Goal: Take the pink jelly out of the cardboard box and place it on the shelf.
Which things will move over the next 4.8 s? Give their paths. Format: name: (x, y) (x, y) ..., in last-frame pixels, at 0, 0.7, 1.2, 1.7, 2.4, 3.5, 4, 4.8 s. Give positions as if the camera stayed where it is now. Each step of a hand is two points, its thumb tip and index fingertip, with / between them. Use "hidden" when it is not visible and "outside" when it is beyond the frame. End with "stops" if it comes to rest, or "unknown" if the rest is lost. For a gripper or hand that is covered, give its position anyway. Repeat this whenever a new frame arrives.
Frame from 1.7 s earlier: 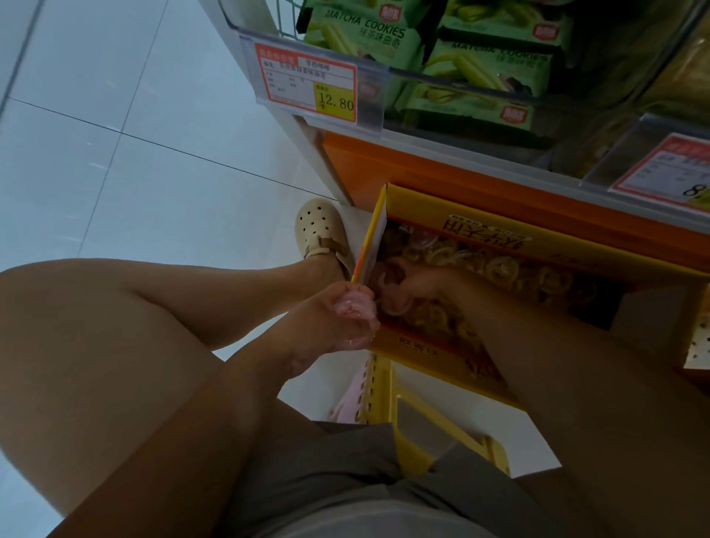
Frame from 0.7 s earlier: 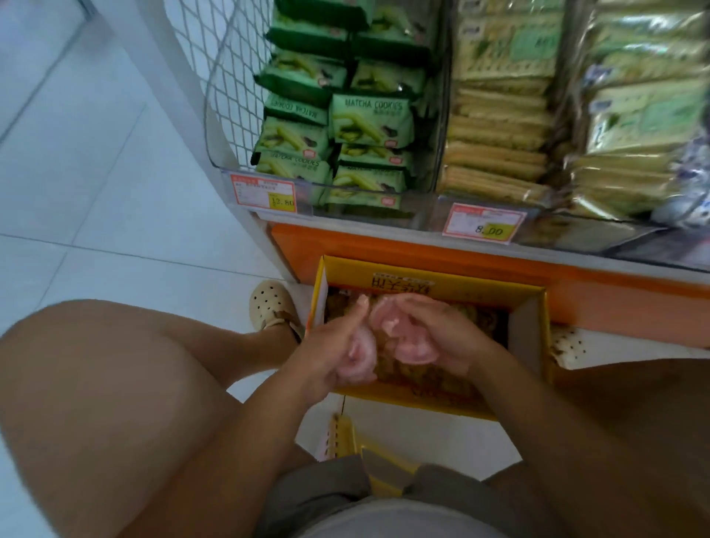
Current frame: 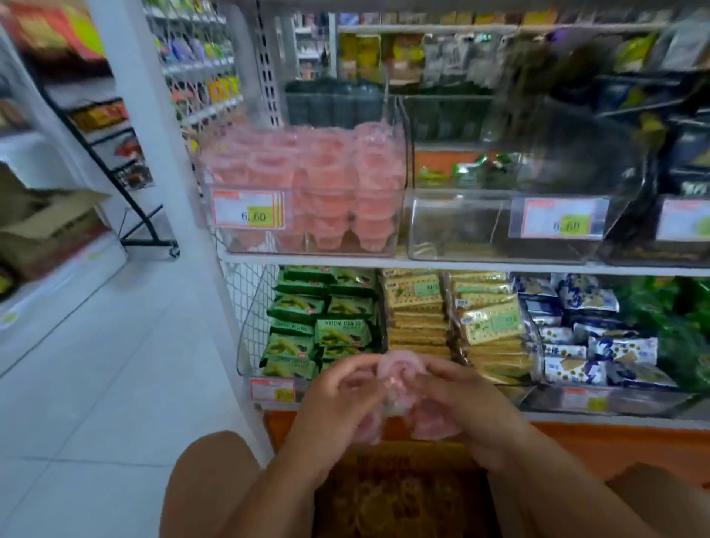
bunch of pink jelly cups: (365, 408) (209, 113) (168, 110) (187, 120) (214, 67) (257, 84) (282, 87) (327, 93)
bunch of pink jelly cups: (413, 390) (347, 64) (299, 110) (328, 91) (306, 116) (345, 121) (336, 75) (363, 88)
left hand: (394, 375)/(394, 358) (236, 87)/(231, 54) (200, 100)/(196, 68) (221, 120)/(212, 73) (249, 51)/(245, 43) (257, 85)/(260, 61) (322, 84)/(316, 58) (326, 80)/(344, 60)
right hand: (403, 374)/(391, 372) (338, 58)/(343, 55) (284, 111)/(290, 119) (304, 107)/(304, 114) (302, 106)/(299, 108) (347, 115)/(351, 123) (339, 75)/(333, 71) (372, 43)/(357, 38)

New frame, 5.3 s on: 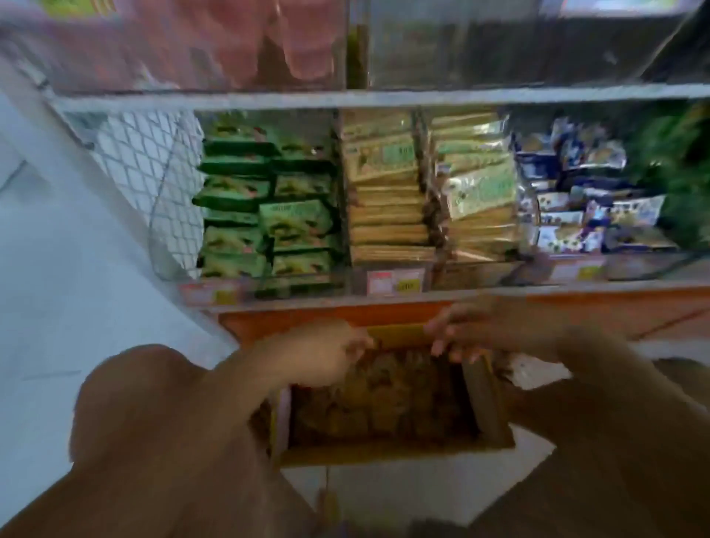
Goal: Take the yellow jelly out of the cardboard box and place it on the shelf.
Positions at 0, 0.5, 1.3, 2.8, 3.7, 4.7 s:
bunch of yellow jelly cups: hidden hidden (343, 400) (339, 409) (357, 407) outside
bunch of yellow jelly cups: hidden hidden (383, 400) (388, 389) (394, 378) hidden
left hand: (356, 349)/(372, 342) (337, 409)/(347, 400) (341, 423)/(337, 385) (335, 399)/(339, 395) (390, 371)/(391, 367) outside
right hand: (446, 327)/(430, 330) (430, 397)/(418, 392) (381, 409)/(392, 389) (395, 385)/(402, 395) (398, 355)/(393, 358) outside

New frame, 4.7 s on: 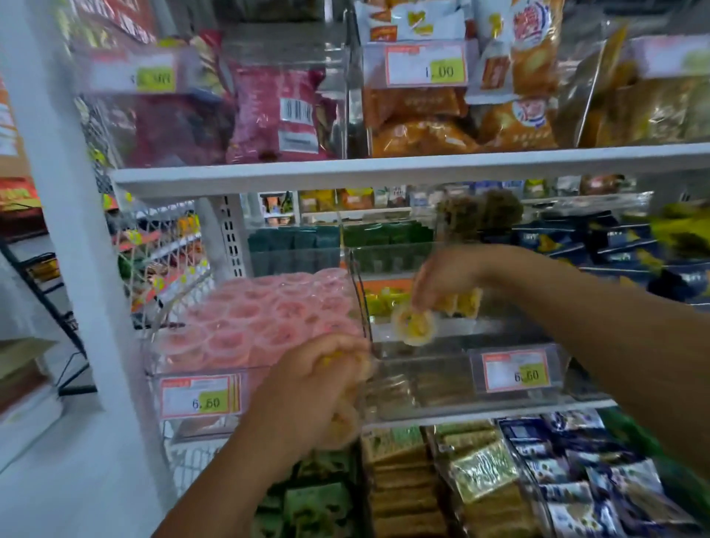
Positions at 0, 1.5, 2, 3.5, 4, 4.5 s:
bunch of yellow jelly cups: (339, 397) (347, 405) (358, 403) (405, 406) (396, 403) (399, 322)
bunch of yellow jelly cups: (427, 316) (446, 380) (432, 385) stops
left hand: (372, 352)/(384, 348) (359, 389)/(379, 356) (370, 388)/(389, 354) (417, 347)/(424, 320) (399, 346)/(417, 324) (403, 295)/(405, 275)
right hand: (408, 313)/(412, 312) (455, 374)/(440, 371) (480, 376)/(467, 370) (495, 320)/(492, 328) (479, 332)/(458, 338) (416, 311)/(401, 304)

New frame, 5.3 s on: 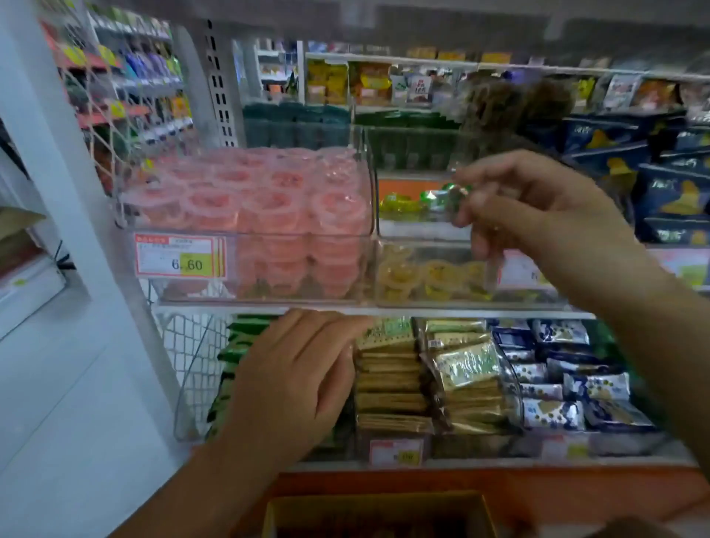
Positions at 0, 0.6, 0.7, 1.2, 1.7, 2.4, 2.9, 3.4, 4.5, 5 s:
bunch of yellow jelly cups: hidden hidden hidden outside outside outside outside outside outside (415, 330)
bunch of yellow jelly cups: hidden hidden hidden outside outside outside outside outside outside (542, 340)
left hand: (345, 338)/(362, 317) outside outside outside outside outside outside outside outside (483, 351)/(457, 330)
right hand: (471, 198)/(454, 183) outside outside outside outside outside outside outside outside (525, 338)/(523, 334)

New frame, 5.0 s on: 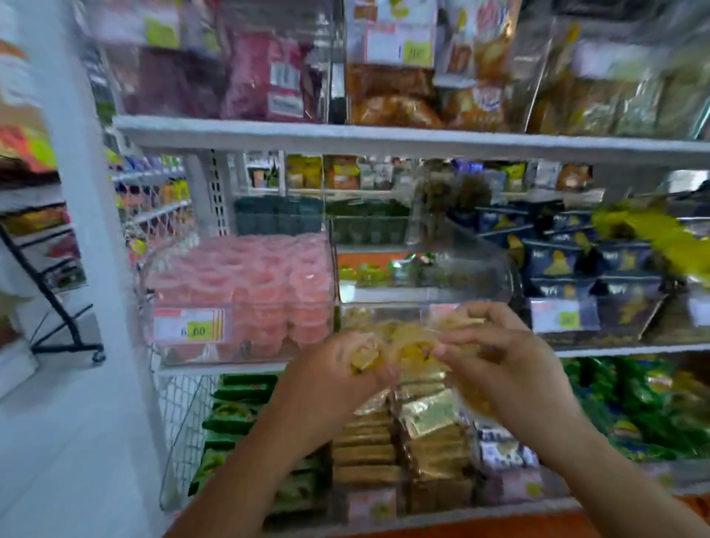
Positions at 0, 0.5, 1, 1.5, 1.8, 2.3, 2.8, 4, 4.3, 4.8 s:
bunch of yellow jelly cups: (362, 353) (321, 316) (329, 321) (331, 330) (336, 330) (333, 332) (336, 333) (353, 326) (337, 341) (339, 300)
bunch of yellow jelly cups: (438, 349) (401, 259) (407, 261) (432, 273) (440, 273) (435, 282) stops
left hand: (405, 362)/(392, 351) (350, 294)/(335, 284) (357, 297)/(344, 293) (360, 307)/(347, 301) (366, 307)/(353, 300) (362, 307)/(354, 293) (364, 310)/(355, 303) (390, 294)/(352, 275) (328, 300)/(341, 281) (331, 272)/(338, 234)
right hand: (432, 351)/(428, 347) (391, 267)/(391, 269) (409, 286)/(385, 279) (434, 296)/(429, 297) (428, 294)/(415, 294) (452, 280)/(433, 286) (441, 298)/(417, 298) (371, 266)/(365, 264) (372, 273)/(369, 272) (356, 239)/(348, 246)

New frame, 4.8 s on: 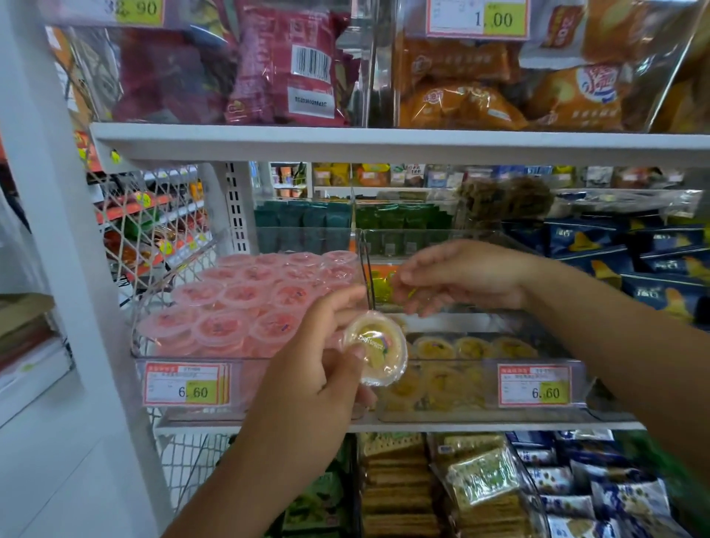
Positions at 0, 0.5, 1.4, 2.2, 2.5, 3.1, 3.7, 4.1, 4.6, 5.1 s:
bunch of yellow jelly cups: (374, 348) (431, 345) (427, 325) hidden hidden hidden hidden hidden hidden hidden
left hand: (371, 340)/(383, 294) (372, 339)/(367, 287) (383, 350)/(376, 300) outside outside outside outside outside outside outside
right hand: (400, 279)/(388, 285) (429, 312)/(421, 312) (431, 326)/(412, 316) outside outside outside outside outside outside outside

